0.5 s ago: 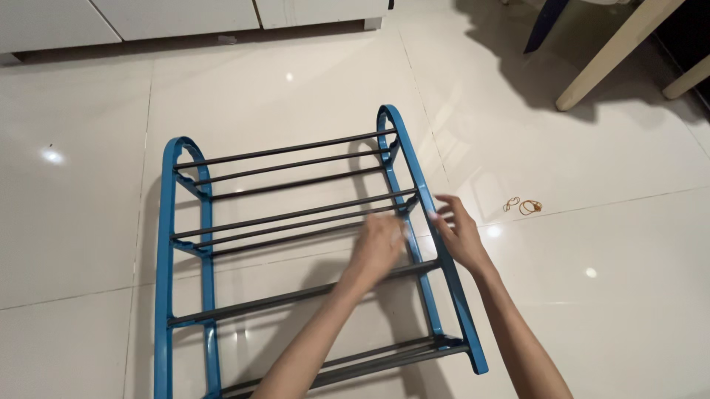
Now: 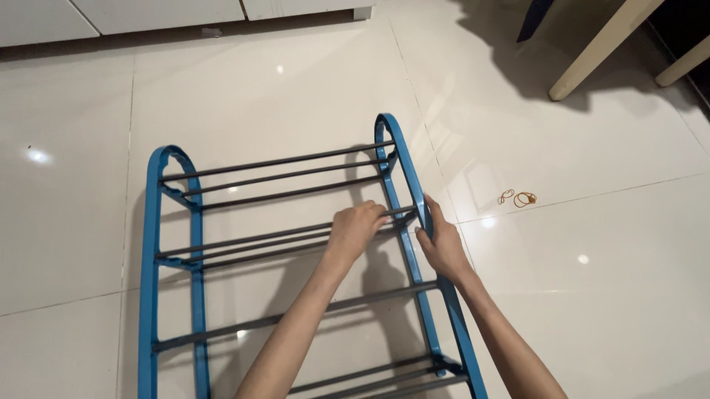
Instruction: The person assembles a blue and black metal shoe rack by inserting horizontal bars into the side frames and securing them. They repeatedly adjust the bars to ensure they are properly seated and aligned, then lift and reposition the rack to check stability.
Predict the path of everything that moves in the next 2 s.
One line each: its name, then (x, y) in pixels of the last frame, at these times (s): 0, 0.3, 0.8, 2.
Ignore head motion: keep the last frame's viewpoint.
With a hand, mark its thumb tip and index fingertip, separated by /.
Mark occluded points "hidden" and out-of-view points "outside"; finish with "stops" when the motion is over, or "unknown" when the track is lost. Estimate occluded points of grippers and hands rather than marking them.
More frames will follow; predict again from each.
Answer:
left hand: (387, 221)/(381, 216) (406, 227)/(400, 226) (398, 224)/(401, 221) (407, 223)/(404, 223)
right hand: (418, 231)/(427, 194) (412, 233)/(422, 207) (412, 228)/(419, 198) (422, 209)/(412, 207)

